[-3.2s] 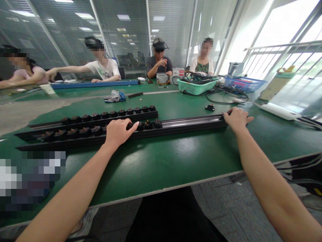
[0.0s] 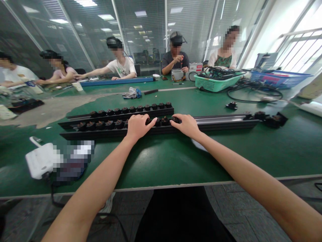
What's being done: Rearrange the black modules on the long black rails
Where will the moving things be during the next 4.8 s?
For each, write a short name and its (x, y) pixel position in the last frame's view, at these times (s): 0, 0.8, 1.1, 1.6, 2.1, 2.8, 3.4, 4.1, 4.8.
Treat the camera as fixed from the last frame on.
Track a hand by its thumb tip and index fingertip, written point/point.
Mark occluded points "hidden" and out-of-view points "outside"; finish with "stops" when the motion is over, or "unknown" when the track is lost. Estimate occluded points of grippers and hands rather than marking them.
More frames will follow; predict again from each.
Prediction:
black socket module: (175, 120) (175, 120) (176, 120) (176, 120) (177, 120) (179, 120) (180, 120) stops
right hand: (171, 121)/(171, 118) (171, 121)/(172, 118) (171, 122)/(172, 118) (172, 121)/(171, 119) (173, 121)/(172, 119) (174, 121)/(174, 120) (176, 121)/(175, 119) (177, 120)/(177, 120) (178, 121)/(179, 120)

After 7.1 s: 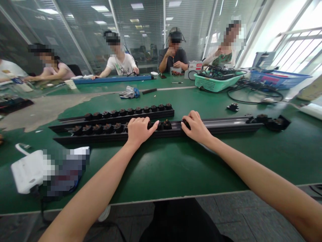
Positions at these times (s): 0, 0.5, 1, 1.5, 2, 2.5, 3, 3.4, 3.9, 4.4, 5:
right hand: (182, 123)/(181, 123) (182, 124)/(183, 122) (183, 123)/(183, 122) (183, 123)/(184, 122) (184, 123)/(185, 122) (183, 124)/(184, 122) (184, 124)/(184, 122) (185, 123)/(185, 121) (187, 123)/(187, 121) (188, 123)/(188, 121) (187, 123)/(190, 122)

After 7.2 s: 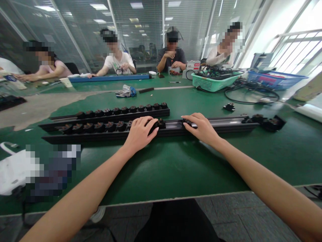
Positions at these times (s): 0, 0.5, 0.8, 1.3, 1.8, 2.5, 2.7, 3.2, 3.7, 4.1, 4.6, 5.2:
black socket module: (188, 123) (189, 122) (189, 122) (190, 122) (191, 122) (192, 122) (192, 122) (194, 122) (195, 122) (195, 122) (195, 122) (199, 120)
right hand: (185, 124)/(181, 118) (186, 124)/(184, 118) (186, 123)/(185, 120) (187, 123)/(186, 121) (187, 123)/(186, 121) (189, 123)/(188, 121) (189, 123)/(189, 121) (191, 122)/(191, 121) (192, 122)/(192, 120) (192, 122)/(192, 120) (190, 122)/(193, 120) (194, 122)/(197, 119)

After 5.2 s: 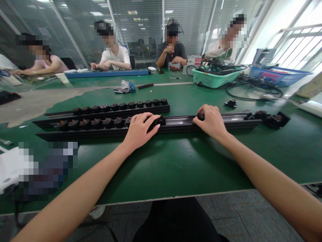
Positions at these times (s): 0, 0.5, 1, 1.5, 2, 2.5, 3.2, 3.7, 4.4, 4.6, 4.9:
black socket module: (201, 116) (201, 117) (202, 117) (203, 116) (204, 116) (204, 117) (207, 117) (209, 116) (211, 116) stops
right hand: (196, 118)/(198, 115) (196, 118)/(200, 115) (196, 118)/(199, 115) (196, 119)/(198, 115) (198, 118)/(198, 115) (200, 117)/(201, 116) (203, 116)/(204, 116) (204, 116)/(205, 115) (206, 116)/(208, 115) stops

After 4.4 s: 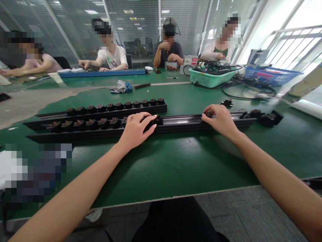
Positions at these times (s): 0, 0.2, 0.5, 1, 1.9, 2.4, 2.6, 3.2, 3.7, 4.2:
black socket module: (208, 116) (208, 116) (209, 116) (211, 116) (215, 114) (216, 114) (217, 114) (219, 114) (222, 114) (225, 113)
right hand: (203, 115)/(205, 115) (203, 115)/(204, 115) (203, 115)/(205, 115) (206, 115)/(207, 115) (210, 114)/(213, 114) (206, 115)/(215, 115) (206, 115)/(216, 114) (211, 114)/(217, 114) (214, 114)/(220, 114) (216, 114)/(222, 114)

